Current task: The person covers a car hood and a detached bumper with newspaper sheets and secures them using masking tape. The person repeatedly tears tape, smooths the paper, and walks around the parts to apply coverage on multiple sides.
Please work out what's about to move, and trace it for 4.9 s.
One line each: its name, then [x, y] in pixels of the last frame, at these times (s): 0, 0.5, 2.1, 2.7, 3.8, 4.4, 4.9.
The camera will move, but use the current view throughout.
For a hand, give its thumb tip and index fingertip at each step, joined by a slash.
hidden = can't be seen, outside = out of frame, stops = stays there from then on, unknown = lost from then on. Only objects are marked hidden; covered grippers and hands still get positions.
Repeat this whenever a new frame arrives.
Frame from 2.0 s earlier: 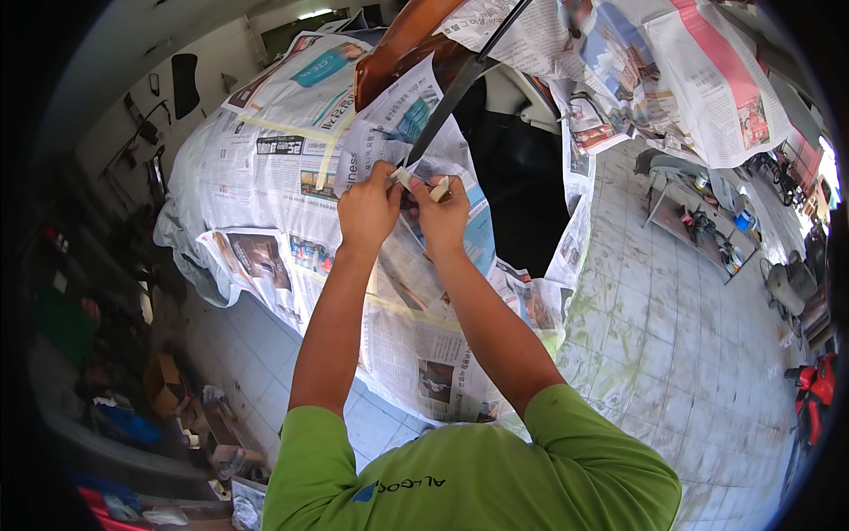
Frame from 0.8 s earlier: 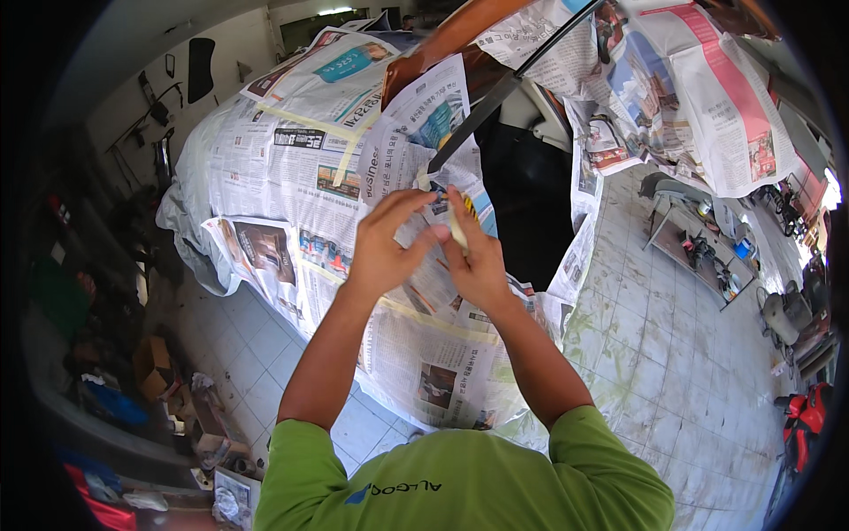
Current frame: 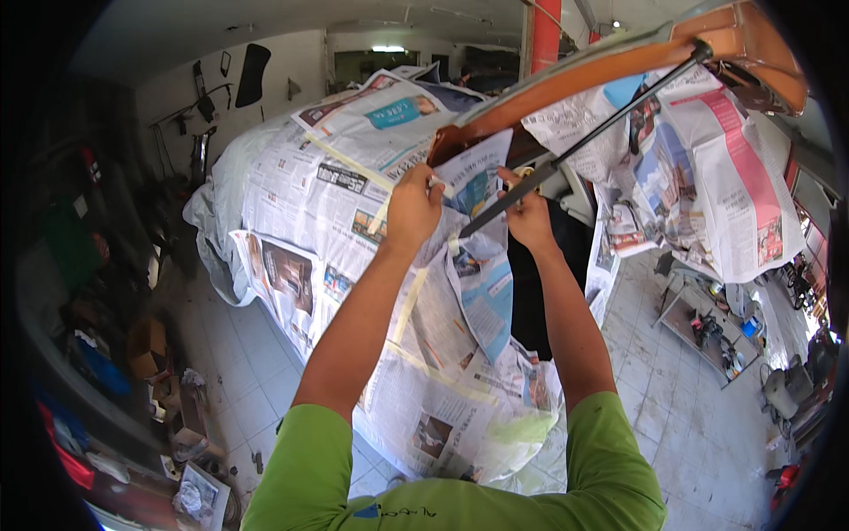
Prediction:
masking tape roll: [523, 179] [473, 170] [510, 378] [507, 426] [488, 439] [471, 425] [481, 482]
newspaper sheet with blue advert: [475, 232] [455, 240] [469, 266] stops
left hand: [440, 185]/[431, 179] [405, 190]/[393, 190] [485, 390]/[483, 381] [441, 281]/[437, 275] [464, 379]/[473, 359] [458, 417]/[467, 391] [447, 425]/[452, 398]
right hand: [500, 193]/[500, 174] [440, 187]/[442, 176] [476, 400]/[509, 351] [500, 405]/[497, 405] [478, 407]/[483, 410] [469, 393]/[471, 396] [473, 485]/[475, 472]

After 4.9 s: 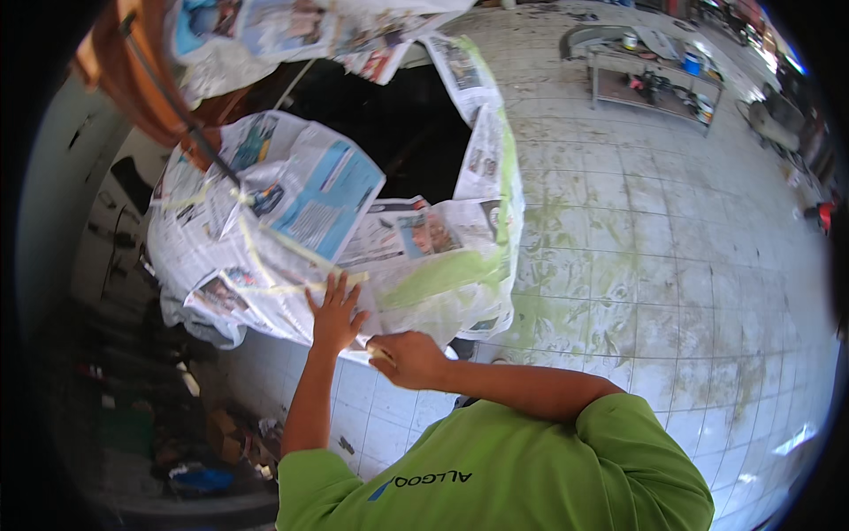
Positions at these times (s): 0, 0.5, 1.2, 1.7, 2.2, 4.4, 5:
masking tape roll: [382, 353] [521, 228] hidden hidden hidden [694, 77] [686, 54]
folded newspaper bundle: [658, 42] [658, 42] [658, 42] [658, 42] [658, 42] [660, 37] [671, 28]
left hand: [367, 314]/[357, 289] [498, 310]/[502, 307] [623, 193]/[619, 190] [606, 185]/[596, 189] [635, 128]/[625, 131] [651, 29]/[650, 29] [669, 28]/[668, 32]
right hand: [374, 360]/[369, 346] [519, 248]/[488, 220] [676, 417]/[671, 420] [734, 136]/[730, 138] [723, 179]/[724, 181] [682, 73]/[685, 78] [670, 26]/[667, 31]

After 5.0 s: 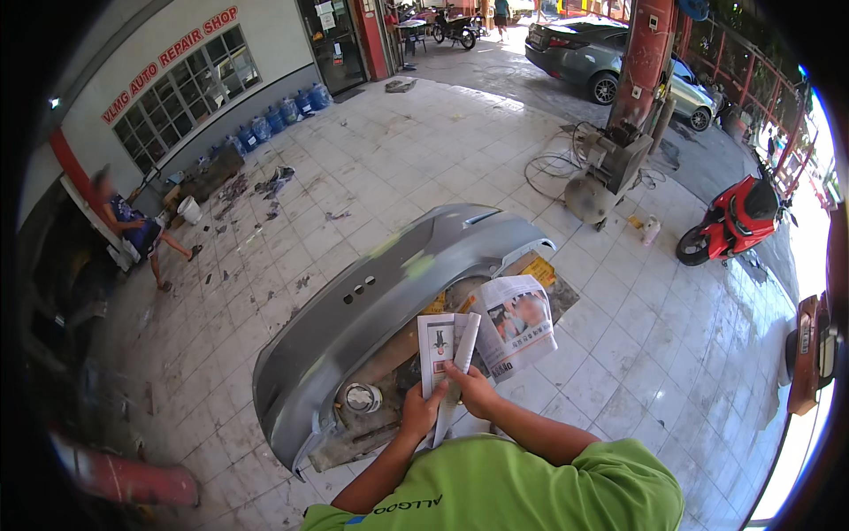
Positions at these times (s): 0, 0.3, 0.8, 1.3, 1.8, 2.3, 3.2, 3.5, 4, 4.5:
masking tape roll: [510, 403] [492, 388] [456, 354] [457, 355] [452, 348] [439, 322] hidden hidden [440, 385] outside
folded newspaper bundle: [446, 356] [422, 323] [425, 311] [441, 340] [445, 334] [435, 330] [400, 312] [386, 320] stops
newspaper page with dense text: hidden hidden hidden hidden hidden hidden [546, 313] [555, 333] [416, 435] outside
left hand: [445, 383]/[443, 377] [389, 348]/[378, 357] [422, 358]/[429, 349] [440, 350]/[435, 339] [437, 339]/[429, 327] [406, 324]/[421, 329] [429, 295]/[446, 296] [468, 364]/[468, 338] [463, 445]/[458, 430] outside
right hand: [446, 361]/[436, 365] [459, 358]/[458, 355] [444, 340]/[443, 328] [452, 329]/[441, 339] [442, 331]/[441, 341] [430, 328]/[435, 339] [636, 244]/[615, 235] [648, 248]/[630, 250] [471, 435]/[432, 419] outside

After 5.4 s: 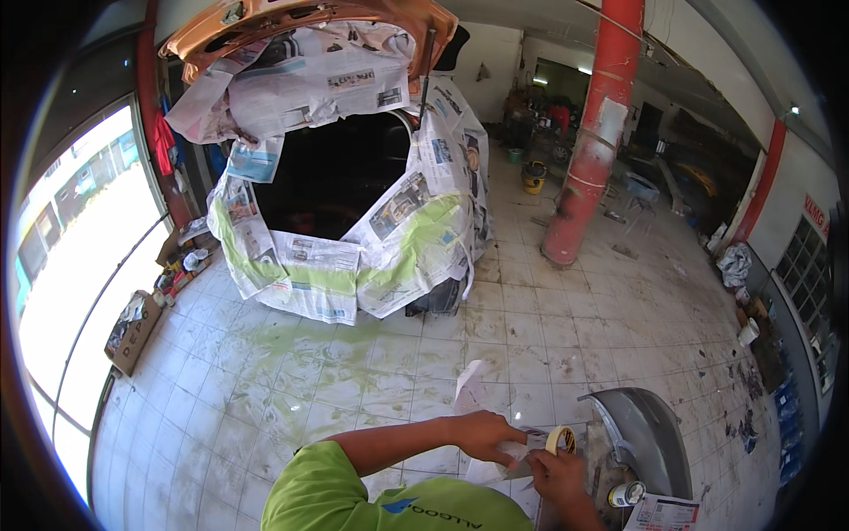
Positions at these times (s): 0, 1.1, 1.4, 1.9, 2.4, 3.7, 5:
masking tape roll: [560, 442] [545, 467] [545, 465] [557, 475] [565, 471] [603, 468] [561, 463]
newspaper page with dense text: [488, 422] [513, 468] [500, 478] [488, 487] [500, 479] [514, 422] [556, 486]
left hand: [514, 457]/[514, 449] [511, 492]/[513, 478] [489, 502]/[492, 484] [464, 497]/[460, 486] [448, 465]/[441, 459] [474, 406]/[500, 393] [528, 482]/[527, 483]
right hand: [527, 462]/[532, 455] [530, 498]/[526, 481] [537, 492]/[533, 479] [533, 503]/[537, 487] [553, 490]/[558, 478] [601, 470]/[598, 457] [536, 489]/[539, 485]

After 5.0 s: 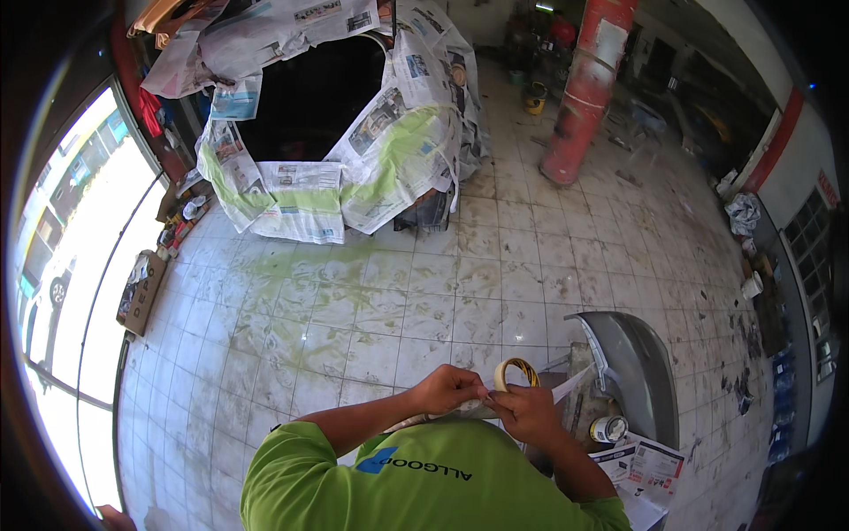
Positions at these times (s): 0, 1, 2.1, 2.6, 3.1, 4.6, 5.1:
masking tape roll: [516, 377] [494, 404] hidden hidden hidden outside [412, 11]
newspaper page with dense text: [511, 404] [468, 400] [536, 355] [531, 225] [443, 62] [407, 3] [404, 7]
torn newspaper strip: hidden hidden [428, 229] [361, 188] [303, 130] hidden hidden
left hand: [482, 394]/[482, 396] [442, 399]/[445, 403] [394, 213]/[388, 218] [356, 187]/[355, 195] [331, 126]/[316, 133] [412, 27]/[402, 29] [407, 30]/[404, 32]
right hand: [487, 403]/[492, 399] [481, 424]/[479, 417] [560, 336]/[559, 335] [539, 202]/[534, 199] [450, 55]/[451, 52] outside [393, 13]/[404, 5]

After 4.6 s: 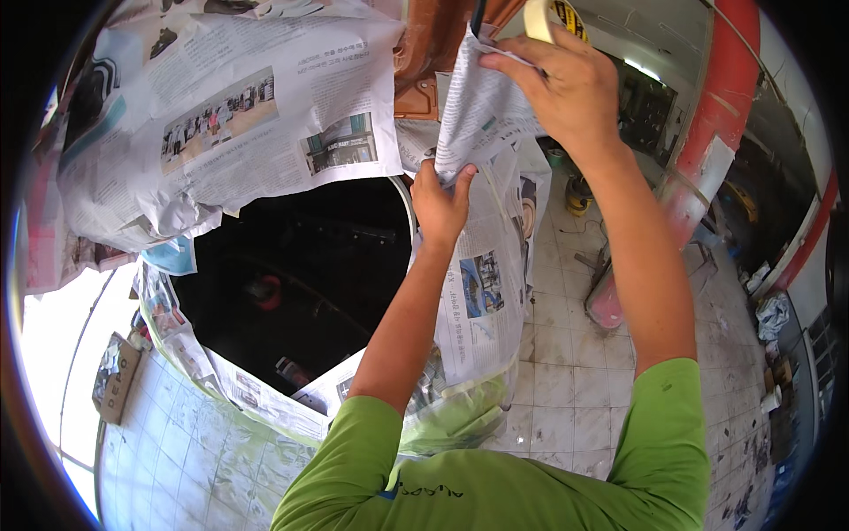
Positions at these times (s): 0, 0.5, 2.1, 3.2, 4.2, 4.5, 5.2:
masking tape roll: [553, 23] [484, 137] [502, 86] [486, 179] [473, 175] [524, 142] hidden
newspaper page with dense text: [478, 113] [457, 111] [448, 107] stops
left hand: [469, 168]/[441, 163] [453, 166]/[443, 166] [469, 126]/[455, 118] [462, 191]/[454, 167] [417, 152]/[414, 156] [421, 116]/[416, 118] [435, 106]/[461, 116]
right hand: [490, 63]/[507, 47] [427, 145]/[459, 109] [472, 105]/[457, 87] [477, 215]/[468, 190] [456, 222]/[457, 201] [498, 177]/[501, 156] [452, 105]/[459, 99]

